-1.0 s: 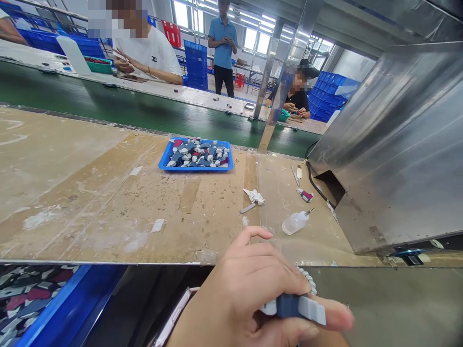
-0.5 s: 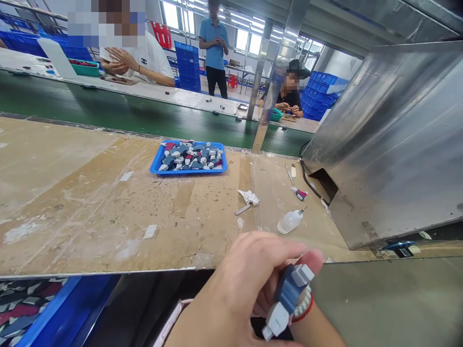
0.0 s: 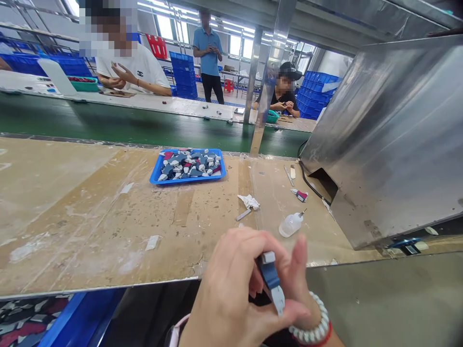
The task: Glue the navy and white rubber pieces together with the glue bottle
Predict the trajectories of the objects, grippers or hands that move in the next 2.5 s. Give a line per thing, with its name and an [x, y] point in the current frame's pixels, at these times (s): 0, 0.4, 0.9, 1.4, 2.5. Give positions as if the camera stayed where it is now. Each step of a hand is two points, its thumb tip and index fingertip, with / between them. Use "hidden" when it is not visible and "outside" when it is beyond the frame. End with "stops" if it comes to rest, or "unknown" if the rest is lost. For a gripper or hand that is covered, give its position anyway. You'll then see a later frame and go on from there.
navy, white and maroon rubber piece: [271, 277] [266, 256] [262, 258] [261, 253] [264, 262]
left hand: [317, 318]/[279, 256] [263, 259]/[266, 236] [242, 256]/[253, 248] [240, 251]/[255, 246] [247, 255]/[252, 245]

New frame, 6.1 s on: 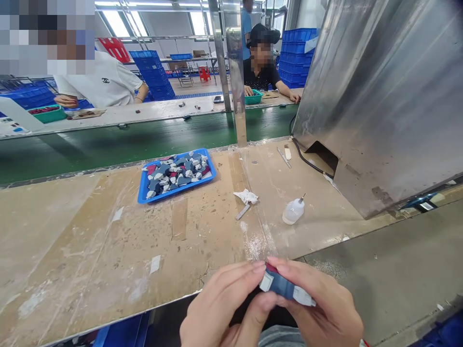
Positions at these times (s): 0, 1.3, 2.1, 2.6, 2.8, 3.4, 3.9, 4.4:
navy, white and maroon rubber piece: [283, 285] [227, 256] [223, 245] [225, 245] [225, 246] [224, 247] [224, 247] [234, 251]
clear glue bottle: [293, 211] [293, 211] [266, 228] [279, 221] [263, 229] [253, 232] [268, 230] [271, 232]
left hand: [263, 285]/[266, 274] [225, 256]/[228, 247] [220, 261]/[225, 253] [218, 267]/[229, 259] [218, 268]/[229, 261] [219, 269]/[229, 260] [219, 268]/[231, 261] [232, 266]/[235, 255]
right hand: [281, 288]/[276, 273] [305, 231]/[317, 218] [272, 244]/[271, 223] [282, 222]/[280, 223] [264, 238]/[266, 233] [254, 236]/[257, 234] [267, 231]/[267, 228] [267, 231]/[268, 231]

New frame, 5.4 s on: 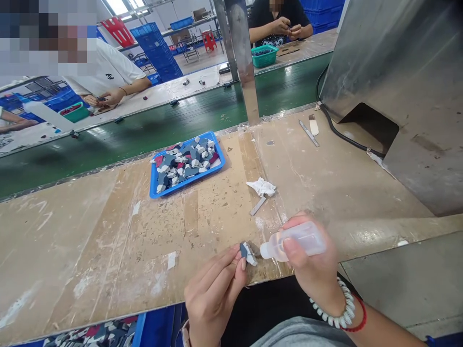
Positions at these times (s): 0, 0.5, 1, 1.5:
navy, white and maroon rubber piece: [246, 254] [245, 254] [249, 254] [249, 266]
clear glue bottle: [295, 242] [289, 252] [316, 240] [331, 205]
left hand: [239, 262]/[244, 269] [238, 260]/[245, 270] [242, 266]/[248, 266] [240, 278]/[244, 263]
right hand: [276, 240]/[284, 235] [267, 258]/[276, 243] [301, 248]/[327, 236] [314, 214]/[343, 181]

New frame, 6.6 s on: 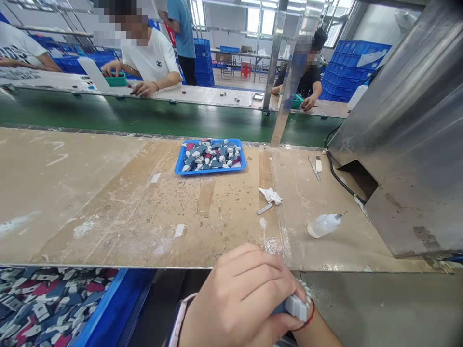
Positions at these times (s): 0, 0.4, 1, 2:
navy, white and maroon rubber piece: [291, 307] [270, 260] [266, 238] [239, 256]
left hand: [309, 318]/[304, 297] [279, 264]/[281, 255] [273, 240]/[273, 235] [250, 257]/[242, 236]

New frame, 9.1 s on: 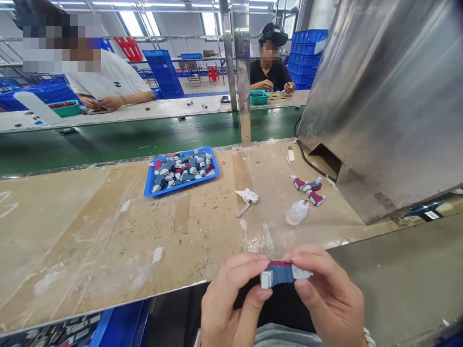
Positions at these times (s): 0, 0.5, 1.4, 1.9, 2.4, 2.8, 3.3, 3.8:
clear glue bottle: [297, 212] [297, 212] [297, 212] [292, 220] [301, 215] [292, 223] [280, 233] [275, 233]
navy, white and maroon rubber piece: [283, 274] [262, 274] [235, 246] [235, 238] [239, 243] stops
left hand: [265, 289]/[269, 270] [242, 276]/[249, 264] [240, 249]/[239, 237] [232, 248]/[234, 244] [228, 261]/[238, 251] stops
right hand: [294, 283]/[289, 266] [271, 290]/[270, 278] [287, 221]/[302, 199] [286, 230]/[293, 214] [300, 212]/[299, 207] [293, 218]/[289, 220] [276, 235]/[276, 231] [273, 233]/[271, 231]

